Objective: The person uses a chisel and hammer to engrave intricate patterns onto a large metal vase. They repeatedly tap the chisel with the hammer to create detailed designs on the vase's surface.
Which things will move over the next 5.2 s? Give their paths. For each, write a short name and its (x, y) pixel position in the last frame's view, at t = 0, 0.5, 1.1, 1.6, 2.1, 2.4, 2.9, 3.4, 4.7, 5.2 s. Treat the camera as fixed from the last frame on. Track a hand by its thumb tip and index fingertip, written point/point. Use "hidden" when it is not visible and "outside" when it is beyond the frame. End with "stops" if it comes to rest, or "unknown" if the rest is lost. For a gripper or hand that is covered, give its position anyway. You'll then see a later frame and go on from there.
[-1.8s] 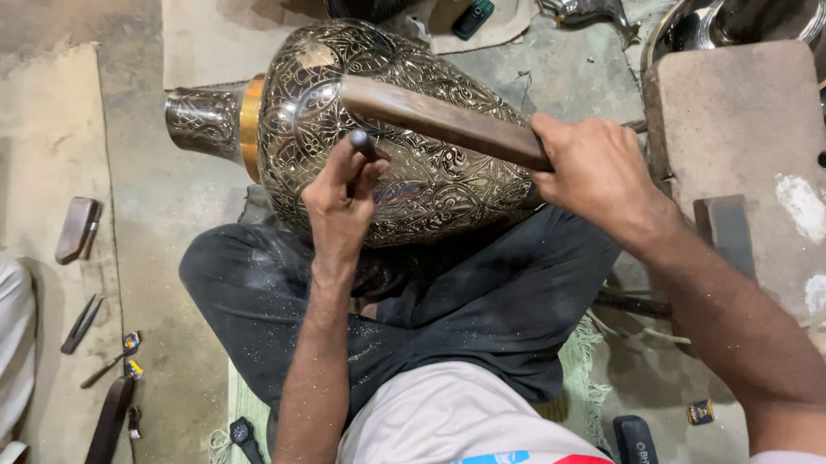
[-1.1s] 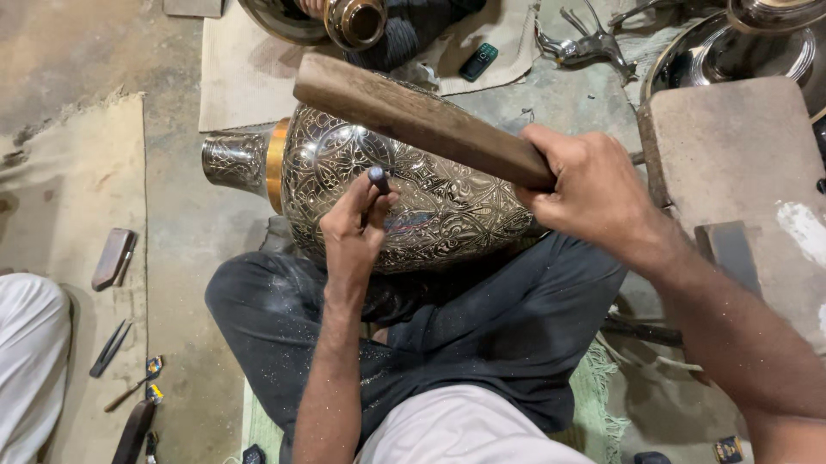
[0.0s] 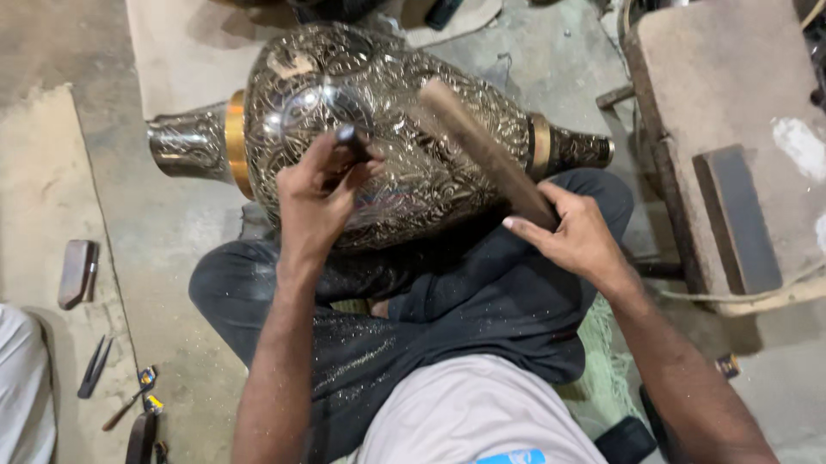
steel engraving chisel: (352, 143) (363, 154) (365, 162) (368, 161) (373, 165) (362, 162) (355, 164) hidden (302, 141) (373, 168)
wooden stick mallet: (490, 157) (455, 150) (439, 148) (449, 152) (434, 157) (480, 156) (506, 163) (366, 159) (611, 175) (478, 155)
left hand: (369, 158)/(361, 134) (366, 168)/(362, 139) (373, 172)/(369, 154) (373, 170)/(367, 152) (375, 174)/(368, 148) (369, 176)/(359, 154) (366, 173)/(355, 153) (367, 175)/(346, 158) (331, 163)/(309, 137) (392, 165)/(369, 145)
right hand: (510, 223)/(528, 200) (513, 202)/(517, 173) (470, 182)/(478, 153) (490, 192)/(491, 167) (517, 183)/(510, 157) (528, 186)/(531, 162) (493, 179)/(508, 180) (473, 185)/(496, 171) (573, 237)/(577, 222) (549, 187)/(551, 156)

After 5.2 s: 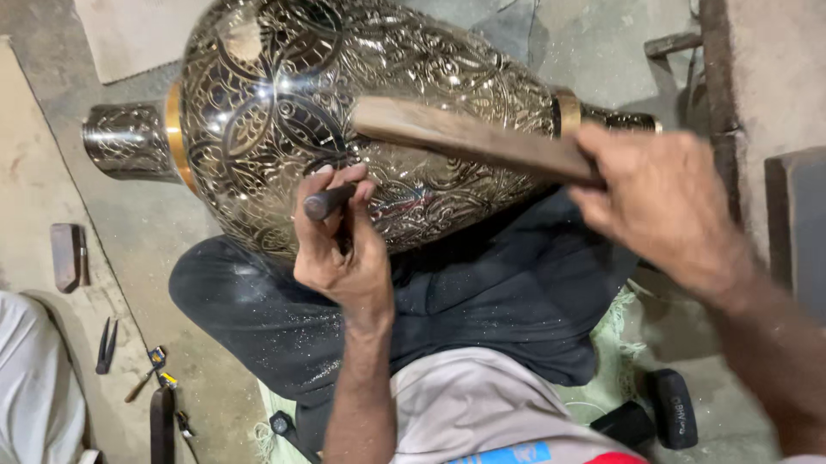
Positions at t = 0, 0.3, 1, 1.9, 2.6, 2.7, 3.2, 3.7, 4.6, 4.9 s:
steel engraving chisel: (332, 198) (328, 190) hidden (332, 196) hidden hidden hidden (283, 188) (441, 148) (436, 148)
wooden stick mallet: (480, 142) (425, 118) (349, 183) (426, 146) (350, 203) (341, 231) (412, 183) (440, 106) (520, 153) (590, 146)
left hand: (359, 188)/(322, 170) (360, 180)/(325, 171) (336, 208)/(325, 201) (349, 191)/(328, 178) (365, 206)/(345, 192) (357, 205)/(341, 201) (359, 205)/(356, 213) (321, 173)/(271, 158) (435, 165)/(440, 131) (427, 158)/(441, 130)
right hand: (573, 188)/(579, 146) (562, 130)/(562, 100) (548, 181)/(531, 110) (582, 143)/(561, 96) (557, 172)/(532, 115) (556, 163)/(524, 107) (551, 151)/(523, 106) (603, 151)/(604, 111) (581, 212)/(596, 186) (584, 183)/(607, 175)

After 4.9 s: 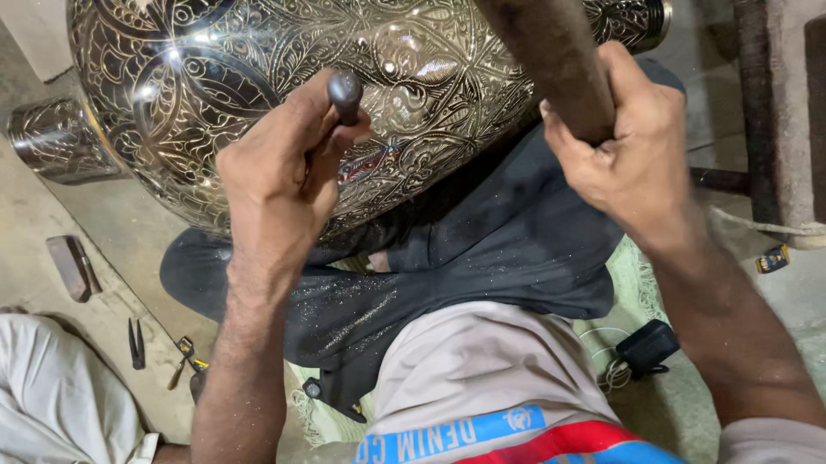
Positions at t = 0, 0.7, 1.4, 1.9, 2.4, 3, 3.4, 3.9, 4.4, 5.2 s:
steel engraving chisel: (346, 99) (350, 98) (334, 95) (322, 113) (307, 124) (338, 121) (357, 120) (362, 122) (377, 101) (374, 116)
wooden stick mallet: (549, 54) (434, 48) (600, 66) (457, 53) (340, 72) (400, 78) (411, 73) (464, 82) (541, 74) (481, 75)
left hand: (343, 113)/(341, 75) (346, 123)/(342, 74) (347, 108)/(335, 77) (339, 116)/(322, 92) (329, 120)/(295, 99) (340, 119)/(333, 107) (353, 120)/(344, 119) (357, 123)/(352, 111) (383, 117)/(383, 88) (369, 130)/(372, 111)
right hand: (549, 106)/(576, 90) (580, 100)/(582, 75) (589, 99)/(597, 70) (592, 88)/(606, 66) (596, 118)/(614, 109) (607, 98)/(619, 92) (612, 105)/(618, 87) (632, 117)/(629, 90) (626, 130)/(621, 89) (578, 131)/(583, 82)

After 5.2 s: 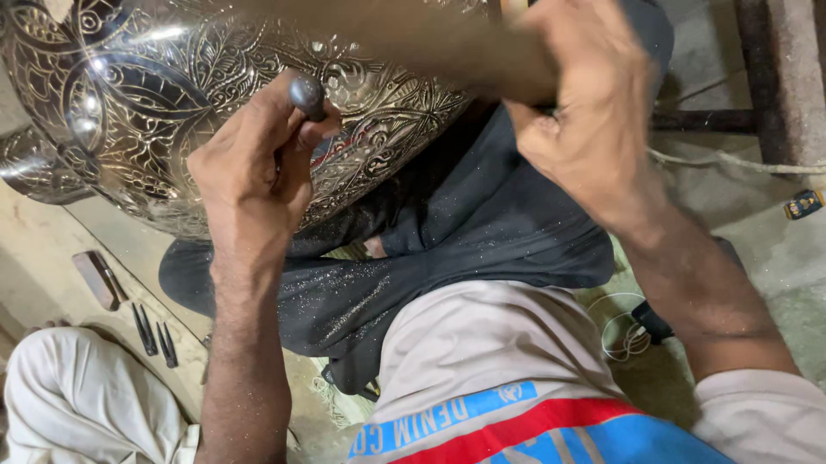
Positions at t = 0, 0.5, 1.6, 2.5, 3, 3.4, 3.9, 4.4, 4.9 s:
steel engraving chisel: (310, 99) (310, 98) (135, 69) (222, 117) (207, 124) (207, 129) (213, 132) (220, 123) (235, 127)
wooden stick mallet: (413, 39) (345, 37) (493, 24) (432, 64) outside outside (115, 62) (133, 35) (246, 92)
left hand: (308, 115)/(304, 95) (307, 115)/(305, 77) (193, 111)/(186, 95) (242, 147)/(200, 98) (231, 150)/(184, 93) (226, 146)/(198, 111) (234, 140)/(207, 111) (233, 140)/(220, 113) (251, 148)/(236, 103)
right hand: (532, 88)/(523, 30) (523, 83)/(510, 46) (557, 74)/(562, 40) (491, 147)/(504, 107) (438, 51)/(441, 3) (434, 42)/outside (402, 75)/outside (446, 41)/outside (475, 33)/outside

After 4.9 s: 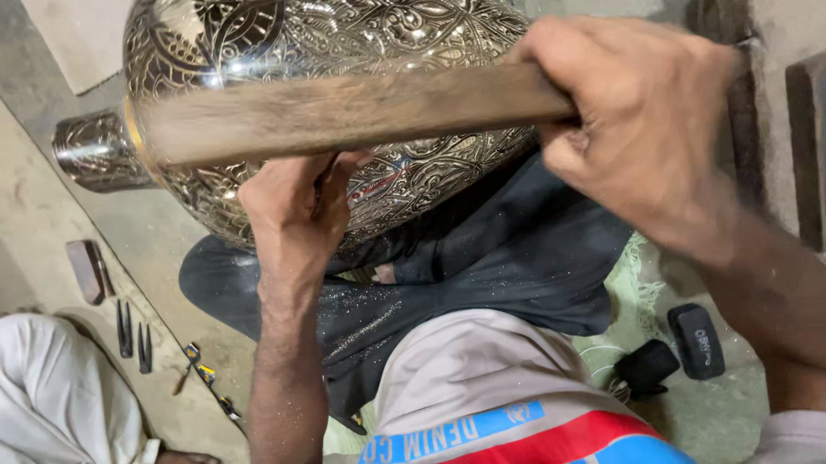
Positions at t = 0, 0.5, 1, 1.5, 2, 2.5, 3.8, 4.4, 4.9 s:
steel engraving chisel: (334, 137) (346, 142) (354, 142) (62, 104) (337, 114) (352, 125) (354, 127) (372, 129) (375, 137)
wooden stick mallet: (361, 111) (385, 95) (495, 90) (532, 111) (572, 114) (452, 105) (419, 90) (429, 104) (443, 100)
left hand: (336, 156)/(343, 118) (345, 155)/(345, 120) (352, 160)/(358, 119) (137, 117)/(91, 86) (342, 150)/(335, 94) (352, 160)/(340, 103) (337, 160)/(349, 102) (357, 158)/(363, 120) (358, 164)/(370, 130)
right hand: (560, 98)/(535, 68) (557, 109)/(544, 72) (612, 89)/(602, 75) (597, 156)/(601, 130) (549, 199)/(562, 176) (531, 176)/(531, 128) (514, 145)/(518, 106) (521, 156)/(517, 122) (514, 147)/(516, 120)

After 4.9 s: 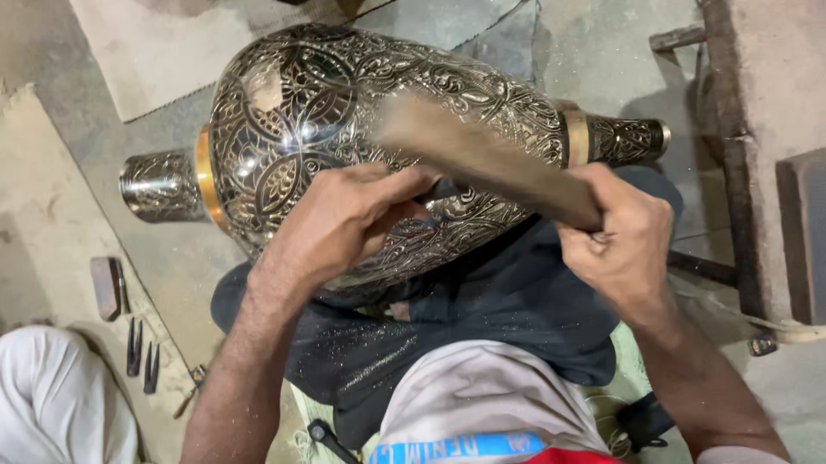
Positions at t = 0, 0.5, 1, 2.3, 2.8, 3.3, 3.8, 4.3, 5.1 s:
steel engraving chisel: (439, 189) (444, 196) (434, 200) (417, 190) (402, 183) (407, 184) (417, 185) (423, 188) (429, 203)
wooden stick mallet: (493, 162) (575, 155) (544, 205) (528, 196) (489, 162) (460, 154) (451, 146) (632, 124) (630, 156)
left hand: (422, 211)/(434, 183) (421, 217)/(434, 188) (416, 216)/(442, 192) (404, 213)/(421, 170) (385, 204)/(400, 163) (389, 202)/(403, 163) (402, 206)/(413, 168) (396, 216)/(418, 167) (409, 220)/(423, 197)
right hand: (551, 206)/(556, 185) (555, 214)/(567, 210) (607, 217)/(602, 202) (552, 260)/(571, 239) (557, 225)/(561, 184) (550, 203)/(550, 172) (550, 209)/(551, 178) (554, 194)/(566, 198) (567, 205)/(599, 216)

